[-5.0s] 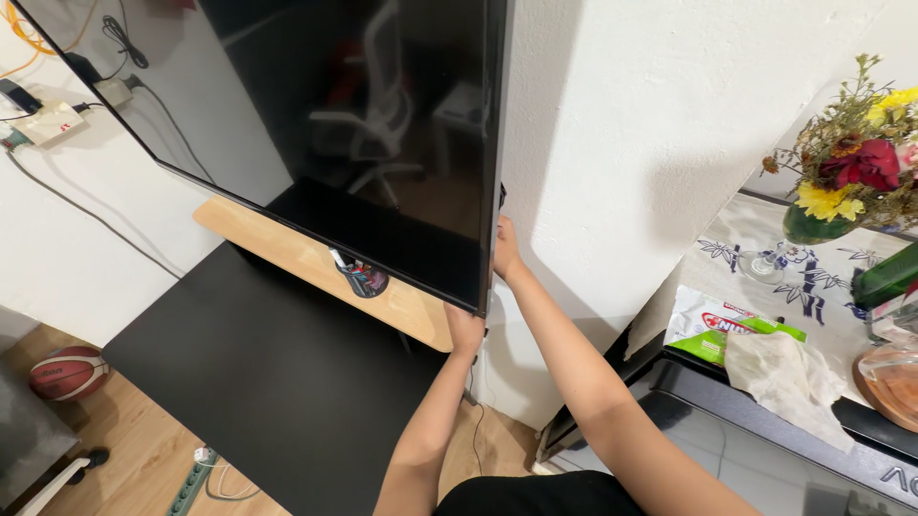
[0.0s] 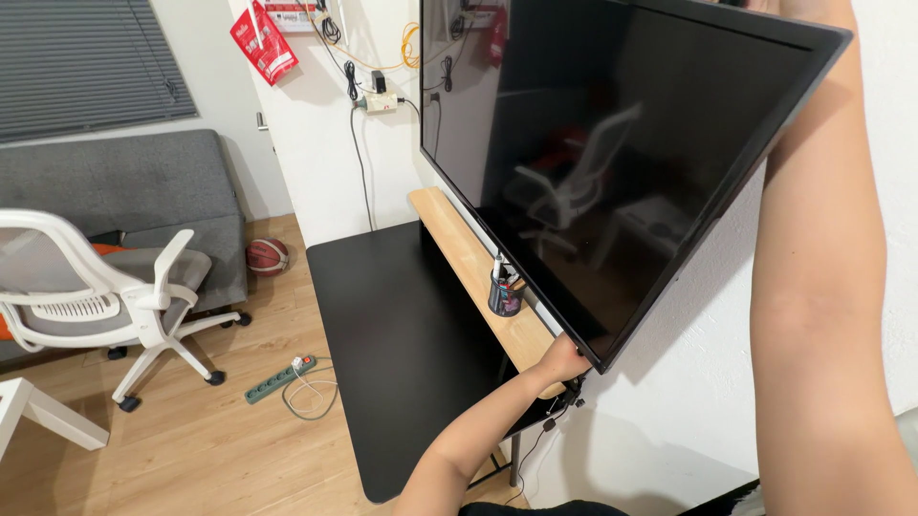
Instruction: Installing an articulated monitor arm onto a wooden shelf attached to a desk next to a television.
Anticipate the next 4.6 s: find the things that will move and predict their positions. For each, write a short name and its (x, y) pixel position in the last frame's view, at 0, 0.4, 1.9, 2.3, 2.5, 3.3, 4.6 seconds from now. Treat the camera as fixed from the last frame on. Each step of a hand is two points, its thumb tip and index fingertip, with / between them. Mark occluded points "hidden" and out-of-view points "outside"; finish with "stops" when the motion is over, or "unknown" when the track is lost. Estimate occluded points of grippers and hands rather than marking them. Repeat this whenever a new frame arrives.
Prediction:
dark patterned pen cup: (505, 295) (505, 295) (494, 275) (505, 289) (510, 297) (510, 306) (511, 381)
thin black USB cable: (525, 459) (525, 459) (525, 459) (525, 459) (525, 459) (525, 459) (410, 515)
left hand: (603, 351)/(602, 342) (535, 365)/(521, 332) (370, 350)/(367, 331) (423, 339)/(428, 321) (471, 332)/(473, 311) (517, 338)/(504, 299) outside

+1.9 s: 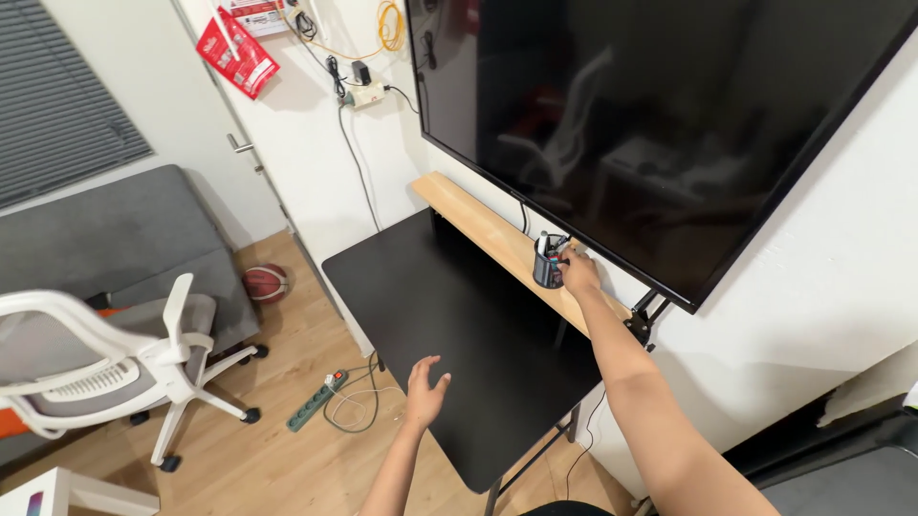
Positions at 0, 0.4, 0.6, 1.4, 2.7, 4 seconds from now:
dark patterned pen cup: (551, 265) (575, 279) (586, 286) (591, 297) (616, 368) (616, 368)
thin black USB cable: (588, 441) (588, 441) (588, 441) (588, 441) outside outside
left hand: (448, 373)/(438, 354) (496, 347)/(494, 328) (542, 329)/(537, 306) (591, 324)/(566, 286) outside outside
right hand: (558, 265)/(562, 254) (584, 282)/(588, 274) (595, 293)/(599, 285) (625, 355)/(626, 333) (539, 462)/(533, 473) outside

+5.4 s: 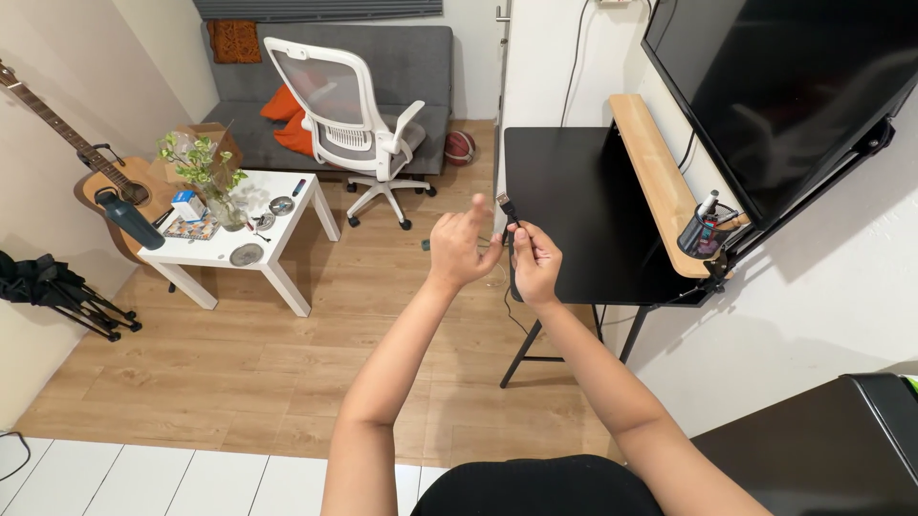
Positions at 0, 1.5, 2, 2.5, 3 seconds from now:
thin black USB cable: (509, 280) (542, 247) (515, 224) (535, 219) (514, 241)
left hand: (496, 235)/(483, 185) (553, 295)/(551, 289) (530, 190)/(534, 187) (533, 177)/(537, 172) (522, 251)/(495, 240)
right hand: (520, 231)/(509, 227) (598, 156)/(597, 158) (576, 213)/(558, 225) (513, 292)/(526, 269) (558, 285)/(561, 280)

